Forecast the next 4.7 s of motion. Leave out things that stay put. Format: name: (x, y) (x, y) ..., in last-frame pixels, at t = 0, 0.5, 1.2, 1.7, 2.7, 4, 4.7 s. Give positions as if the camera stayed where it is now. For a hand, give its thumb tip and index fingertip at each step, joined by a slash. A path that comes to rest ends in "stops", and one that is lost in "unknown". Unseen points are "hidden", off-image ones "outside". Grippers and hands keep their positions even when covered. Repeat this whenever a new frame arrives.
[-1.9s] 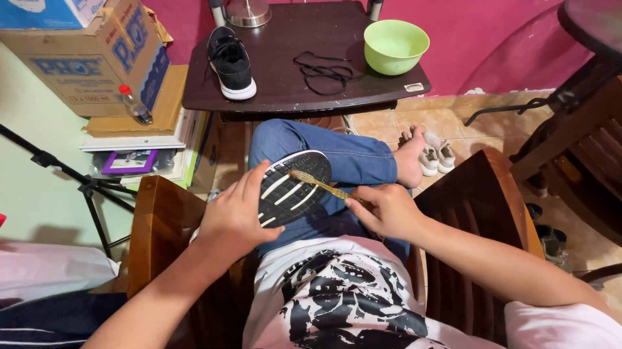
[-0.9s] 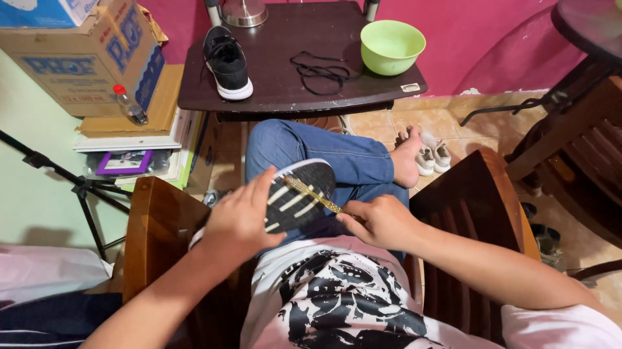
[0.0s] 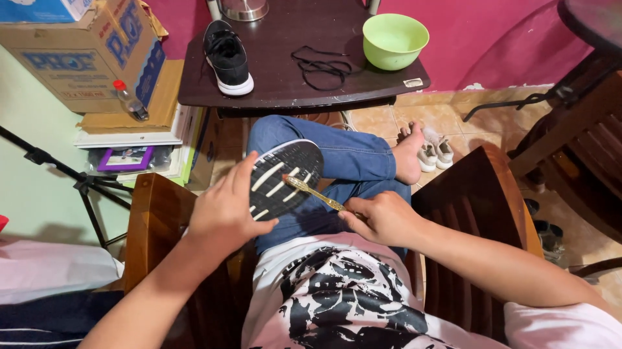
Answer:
black sneaker with white-striped sole: (263, 194) (253, 187) (251, 186) (251, 184) (254, 186) (257, 186) (249, 178)
yellow translucent toothbrush: (322, 197) (322, 196) (325, 192) (326, 193) (329, 190) (323, 191) (330, 178)
left hand: (274, 222)/(254, 153) (267, 218)/(240, 145) (265, 212)/(235, 142) (260, 212)/(229, 140) (267, 217)/(232, 143) (273, 215)/(234, 142) (267, 206)/(221, 135)
right hand: (346, 215)/(350, 217) (347, 212)/(351, 216) (349, 209)/(354, 213) (349, 208)/(355, 214) (349, 205)/(353, 207) (348, 201)/(348, 200) (357, 192)/(357, 190)

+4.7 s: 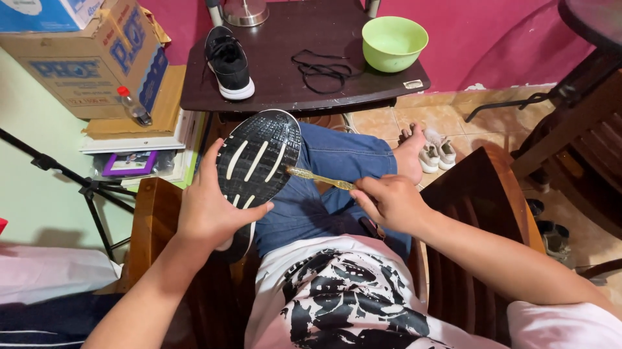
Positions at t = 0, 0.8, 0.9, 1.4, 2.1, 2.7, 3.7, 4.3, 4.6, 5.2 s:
black sneaker with white-striped sole: (249, 181) (248, 183) (254, 181) (285, 133) (261, 145) (273, 148) (273, 146) (276, 145) (275, 146) (292, 148)
yellow translucent toothbrush: (329, 180) (328, 185) (328, 182) (347, 131) (322, 132) (301, 141) (321, 130) (299, 147) (324, 136) (293, 148)
left hand: (267, 209)/(221, 140) (271, 205)/(224, 137) (275, 206)/(228, 138) (305, 154)/(257, 98) (291, 161)/(218, 132) (300, 165)/(231, 137) (300, 167)/(235, 135) (301, 166)/(235, 132) (302, 164)/(233, 130) (314, 169)/(265, 142)
right hand: (356, 194)/(356, 192) (351, 199)/(352, 198) (353, 196)/(353, 194) (366, 148)/(365, 137) (330, 134)/(353, 129) (301, 143)/(332, 128) (325, 133)/(352, 125) (302, 147)/(332, 134) (325, 138)/(354, 127) (299, 149)/(329, 136)

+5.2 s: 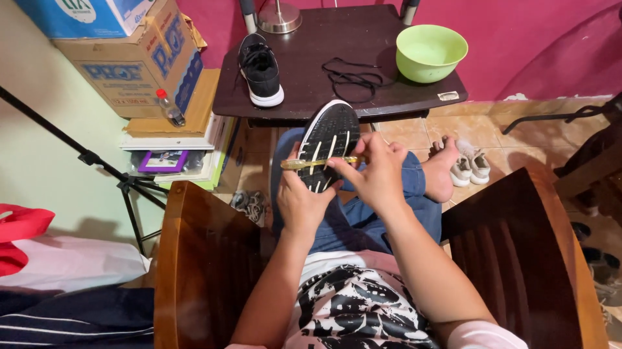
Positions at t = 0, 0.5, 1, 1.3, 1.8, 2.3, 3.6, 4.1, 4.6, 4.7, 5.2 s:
black sneaker with white-striped sole: (321, 161) (312, 159) (314, 158) (311, 157) (312, 156) (305, 155) stops
yellow translucent toothbrush: (323, 162) (330, 158) (338, 134) (337, 151) (345, 156) (362, 154) (351, 153) (339, 157) (340, 160) (344, 150) (335, 166)
left hand: (342, 183)/(294, 154) (333, 182)/(278, 149) (334, 182)/(280, 149) (332, 180)/(277, 148) (333, 178)/(278, 146) (326, 180)/(272, 149) (324, 180)/(269, 154) (329, 182)/(276, 156) (324, 182)/(272, 155) (325, 180)/(272, 153) (325, 176)/(271, 149)
right hand: (328, 163)/(359, 151) (332, 159)/(363, 152) (342, 136)/(373, 132) (342, 153)/(374, 145) (351, 160)/(381, 152) (367, 158)/(393, 153) (359, 155)/(383, 150) (344, 158)/(373, 149) (344, 163)/(371, 154) (349, 152)/(376, 148) (339, 168)/(369, 159)

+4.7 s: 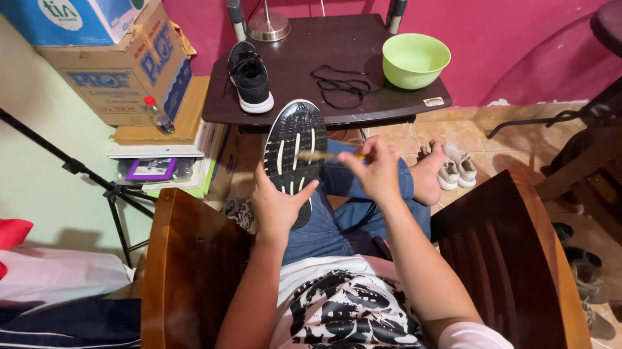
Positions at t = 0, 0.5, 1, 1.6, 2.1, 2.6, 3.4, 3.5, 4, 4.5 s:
yellow translucent toothbrush: (333, 156) (324, 172) (334, 146) (320, 176) (329, 154) (437, 127) hidden hidden hidden hidden
right hand: (338, 158)/(364, 154) (329, 174)/(357, 164) (338, 149)/(366, 146) (324, 177)/(347, 170) (334, 155)/(349, 152) (432, 148)/(397, 174) outside outside (510, 265)/(501, 263) (525, 277)/(521, 274)

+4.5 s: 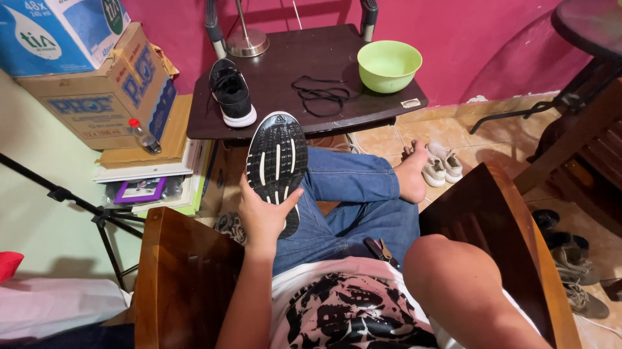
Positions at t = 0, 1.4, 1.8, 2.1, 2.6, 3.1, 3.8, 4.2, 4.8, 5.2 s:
black sneaker with white-striped sole: (276, 173) (276, 173) (273, 172) (272, 174) (271, 173) (270, 173) (268, 171) (258, 172) (264, 172) (266, 171)
yellow translucent toothbrush: hidden hidden hidden (424, 132) (318, 165) (314, 176) (324, 165) (317, 164) (314, 165) (308, 177)
left hand: (303, 193)/(245, 171) (301, 193)/(245, 171) (299, 191)/(243, 172) (299, 194)/(241, 173) (297, 193)/(240, 173) (295, 191)/(239, 172) (294, 190)/(238, 172) (287, 188)/(229, 171) (291, 189)/(234, 170) (292, 187)/(234, 169)

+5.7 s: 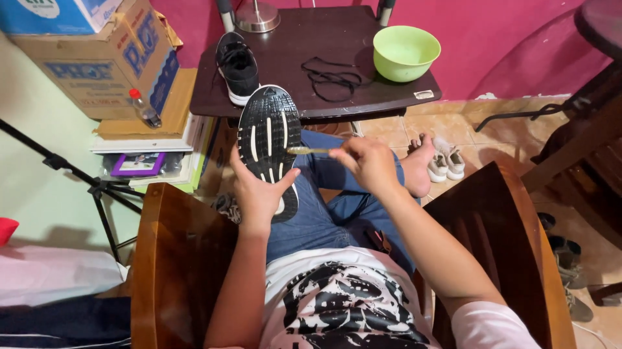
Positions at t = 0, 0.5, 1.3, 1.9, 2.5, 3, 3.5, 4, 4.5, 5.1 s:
black sneaker with white-striped sole: (269, 153) (273, 154) (272, 154) (270, 156) (273, 158) (290, 150) (295, 151) (297, 151) stops
yellow translucent toothbrush: (323, 150) (309, 153) (308, 154) (302, 167) (297, 167) (311, 163) (313, 157) (312, 156) (310, 156) (317, 143)
left hand: (297, 174)/(234, 146) (300, 175)/(238, 147) (300, 175)/(239, 148) (298, 175)/(237, 146) (297, 175)/(239, 144) (311, 166)/(261, 142) (316, 163)/(268, 141) (317, 168)/(273, 139) (317, 171)/(277, 145) (319, 172)/(279, 148)
right hand: (328, 158)/(340, 157) (317, 159)/(332, 157) (315, 161)/(331, 158) (313, 167)/(329, 164) (307, 165)/(322, 164) (322, 161)/(335, 161) (325, 153)/(338, 151) (322, 153)/(336, 152) (319, 153)/(335, 152) (323, 149)/(338, 149)

